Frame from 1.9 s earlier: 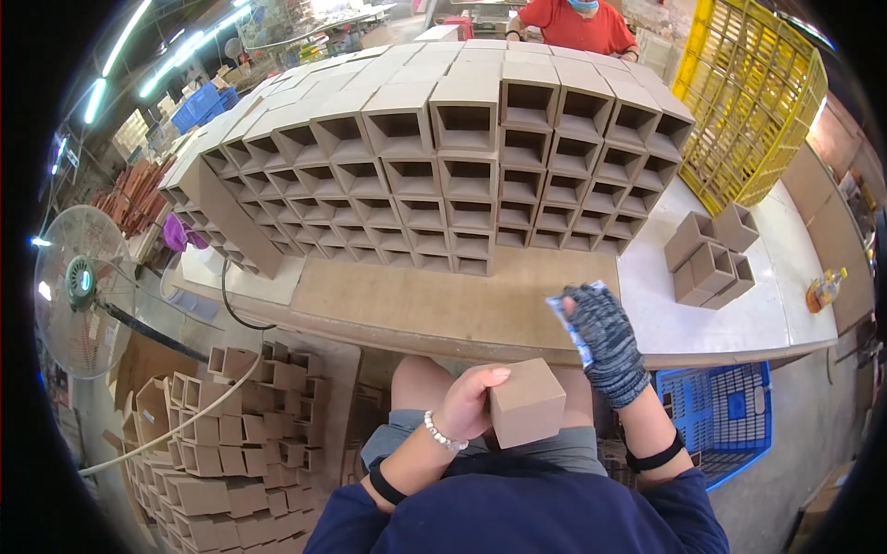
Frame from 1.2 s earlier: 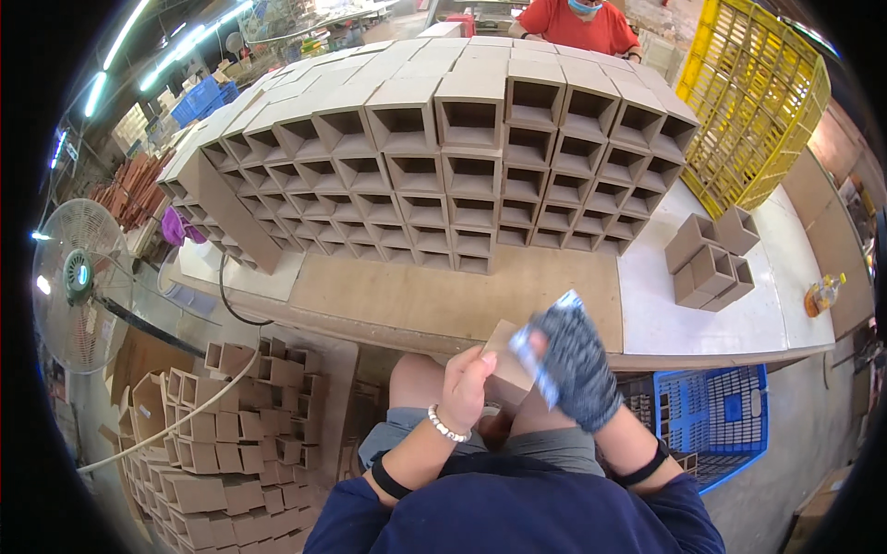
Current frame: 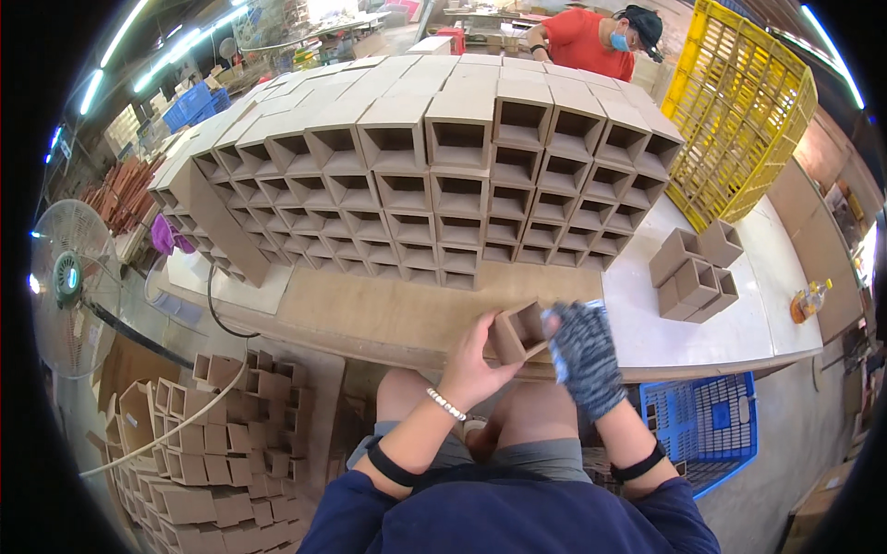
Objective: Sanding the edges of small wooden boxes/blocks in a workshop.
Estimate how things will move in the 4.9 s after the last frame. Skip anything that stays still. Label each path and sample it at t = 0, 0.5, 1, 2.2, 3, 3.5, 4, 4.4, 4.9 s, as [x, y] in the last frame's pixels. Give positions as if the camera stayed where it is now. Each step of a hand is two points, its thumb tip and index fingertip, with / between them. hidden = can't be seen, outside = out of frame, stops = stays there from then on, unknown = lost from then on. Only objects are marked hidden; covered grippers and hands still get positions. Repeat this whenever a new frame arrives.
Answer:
small square wooden box: [518, 334] [499, 347] [615, 290] [680, 251] hidden hidden hidden [691, 236] [691, 236]
sandpaper sheet with blue-white backing: [565, 339] [593, 349] [611, 318] [707, 234] [661, 232] [566, 296] [571, 298] [572, 300] [554, 334]
small square wooden box: hidden hidden hidden hidden [175, 506] [175, 506] [154, 488] [366, 425] [494, 351]
left hand: [519, 365]/[492, 312] [501, 377]/[487, 323] [527, 376]/[518, 320] [260, 415]/[253, 401] [251, 419]/[235, 407] [172, 471]/[155, 466] [182, 508]/[175, 519] [385, 443]/[373, 445] [497, 367]/[489, 366]
right hand: [565, 344]/[559, 312] [588, 370]/[582, 329] [624, 332]/[621, 300] [715, 229]/[712, 222] [664, 245]/[660, 234] [578, 283]/[559, 280] [580, 283]/[559, 279] [591, 302]/[568, 294] [543, 358]/[547, 315]

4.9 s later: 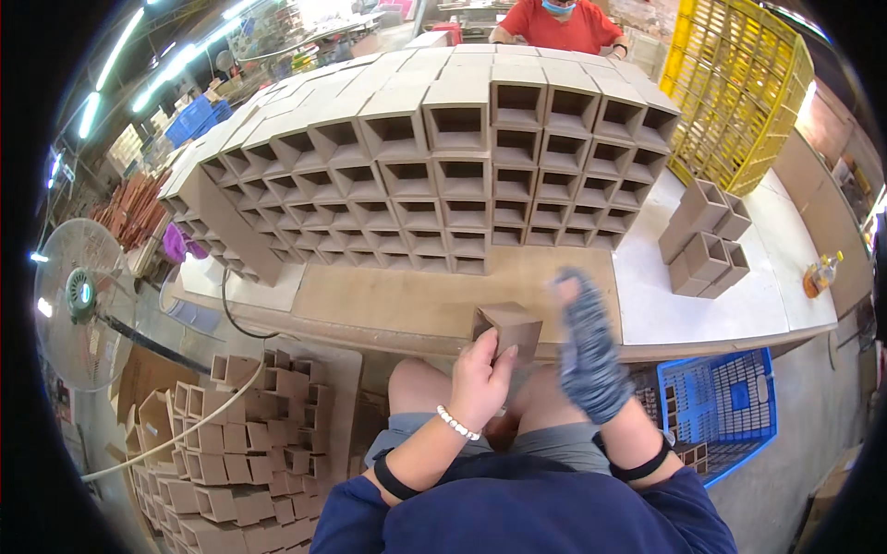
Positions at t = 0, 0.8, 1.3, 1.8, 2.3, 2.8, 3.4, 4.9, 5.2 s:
sandpaper sheet with blue-white backing: [565, 312] [532, 355] [577, 315] [541, 357] [588, 317] [550, 335] [583, 317] [552, 331] [553, 322]
small square wooden box: [507, 334] [506, 331] [515, 335] [513, 335] [527, 340] [506, 331] [520, 336] [507, 329] [507, 329]
left hand: [511, 350]/[503, 349] [525, 365]/[519, 349] [523, 361]/[523, 343] [532, 377]/[531, 359] [534, 376]/[531, 364] [526, 362]/[519, 362] [527, 369]/[526, 357] [526, 363]/[518, 346] [524, 355]/[518, 328]
right hand: [556, 337]/[557, 292] [523, 353]/[515, 329] [557, 322]/[556, 297] [539, 352]/[527, 327] [572, 326]/[568, 302] [539, 340]/[530, 316] [576, 324]/[571, 298] [545, 329]/[538, 306] [540, 324]/[533, 301]

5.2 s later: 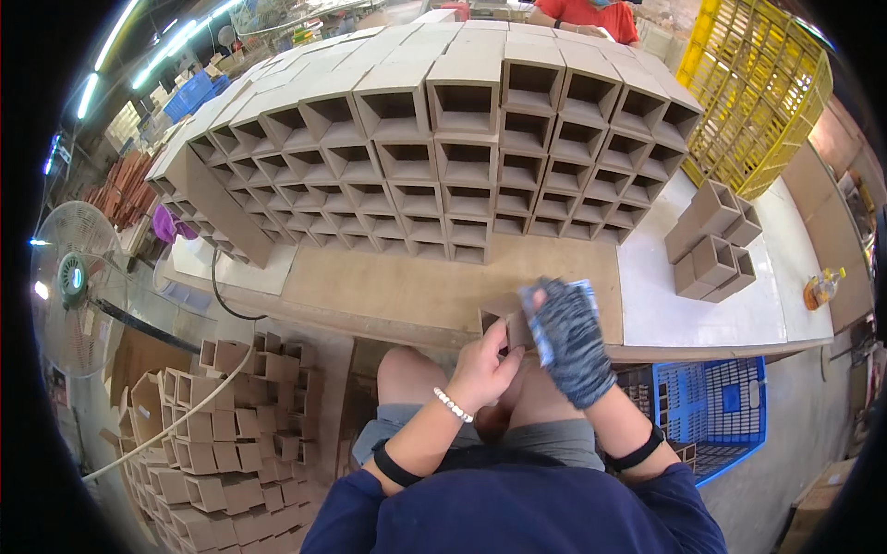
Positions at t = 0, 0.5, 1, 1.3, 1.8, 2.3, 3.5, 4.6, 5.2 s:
sandpaper sheet with blue-white backing: [553, 317] [566, 302] [537, 334] [538, 328] [564, 301] [554, 309] [548, 329] [567, 308] [532, 346]
left hand: [520, 350]/[516, 322] [520, 352]/[517, 320] [521, 359]/[519, 331] [521, 351]/[517, 328] [516, 344]/[516, 316] [519, 353]/[520, 326] [524, 375]/[522, 347] [519, 367]/[516, 348] [522, 370]/[516, 354]
right hand: [539, 319]/[532, 294] [546, 309]/[541, 281] [533, 336]/[524, 306] [532, 329]/[524, 303] [549, 303]/[543, 279] [541, 317]/[531, 299] [545, 333]/[536, 305] [548, 315]/[542, 291] [535, 350]/[522, 318]

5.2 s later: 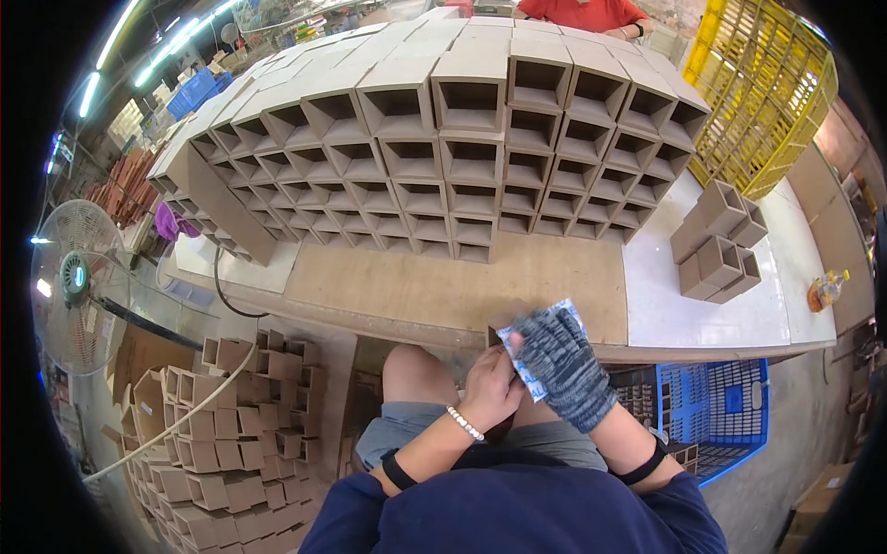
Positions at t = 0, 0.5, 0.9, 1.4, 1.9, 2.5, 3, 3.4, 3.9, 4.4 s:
sandpaper sheet with blue-white backing: [538, 345] [583, 317] [588, 316] [634, 296] [617, 314] [602, 323] [523, 357] [534, 337] [529, 352] [579, 300]
small square wooden box: [502, 332] [530, 332] [531, 338] [515, 363] [507, 349] [520, 339] [491, 319] [489, 324] [486, 324] [509, 339]
left hand: [528, 369]/[522, 353] [533, 372]/[530, 348] [531, 378]/[531, 356] [480, 333]/[505, 339] [474, 336]/[490, 330] [519, 365]/[521, 339] [509, 368]/[510, 356] stops
right hand: [540, 349]/[529, 317] [575, 324]/[570, 292] [588, 325]/[582, 292] [628, 314]/[659, 268] [608, 332]/[622, 301] [592, 336]/[600, 289] [527, 354]/[517, 322] [534, 336]/[523, 306] [510, 354]/[504, 321] [565, 306]/[559, 272]

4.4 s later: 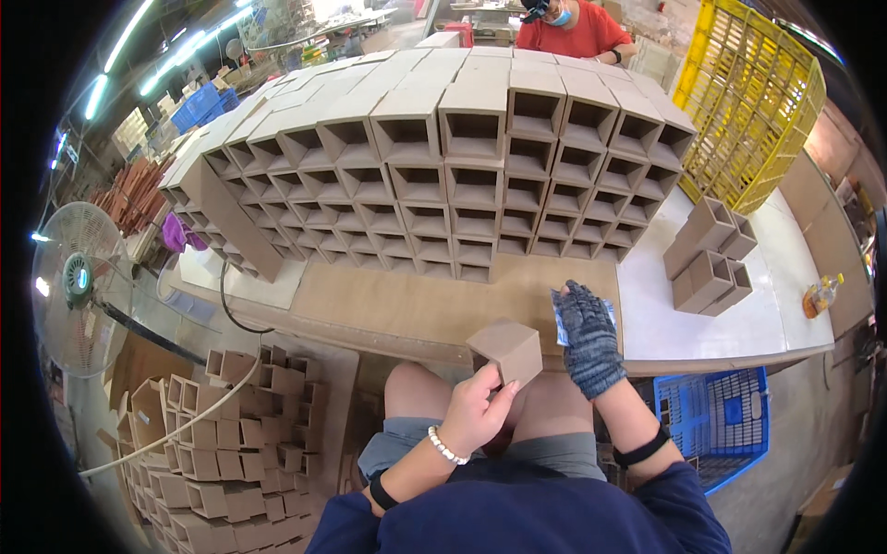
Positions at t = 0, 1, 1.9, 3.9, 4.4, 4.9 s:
sandpaper sheet with blue-white backing: [572, 317] [533, 346] [573, 319] [529, 357] [540, 346] [555, 329]
small square wooden box: [506, 355] [488, 344] [506, 349] [483, 360] [489, 360] [491, 363]
left hand: [513, 381]/[509, 373] [506, 384]/[502, 380] [501, 387]/[494, 351] [465, 360]/[482, 344] [461, 370]/[471, 342] [458, 371]/[467, 336]
right hand: [559, 323]/[552, 291] [526, 354]/[516, 321] [576, 326]/[573, 287] [524, 368]/[500, 345] [539, 353]/[520, 320] [559, 332]/[541, 302]

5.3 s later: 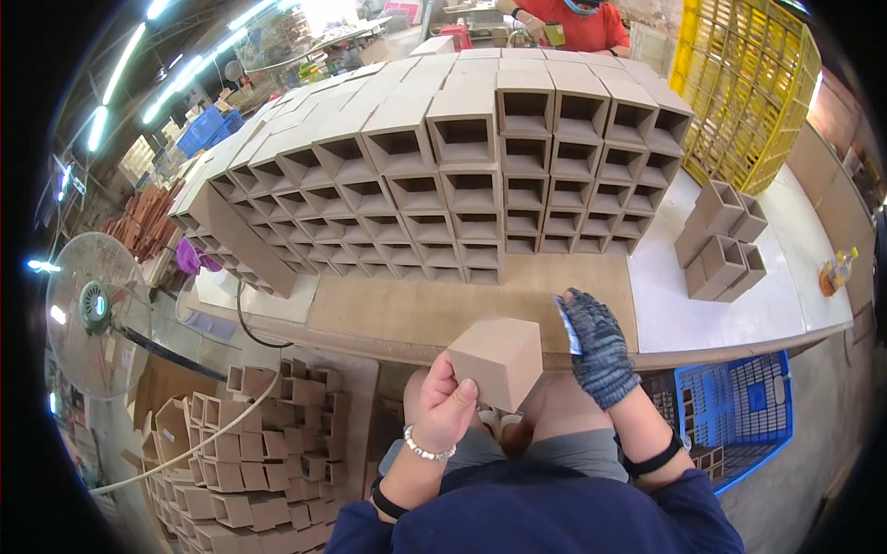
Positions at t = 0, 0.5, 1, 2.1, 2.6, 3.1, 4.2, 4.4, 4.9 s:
sandpaper sheet with blue-white backing: [568, 323] [558, 331] [572, 321] [532, 351] [581, 312] [581, 309] [550, 330] [551, 335] [594, 333]
small square wooden box: [496, 361] [497, 360] [506, 351] [489, 359] [506, 369] [507, 367] [500, 366] [490, 360] [518, 365]
left hand: [469, 378]/[471, 342] [474, 380]/[475, 345] [488, 390]/[478, 349] [492, 399]/[502, 369] [455, 357]/[497, 338] [479, 377]/[490, 341] [483, 388]/[480, 354] [466, 378]/[468, 357] [481, 373]/[487, 349]
right hand: [564, 331]/[557, 294] [557, 333]/[548, 293] [565, 352]/[568, 311] [535, 388]/[516, 356] [575, 324]/[565, 286] [588, 345]/[580, 284] [542, 354]/[529, 318] [544, 351]/[544, 312] [580, 353]/[584, 300]

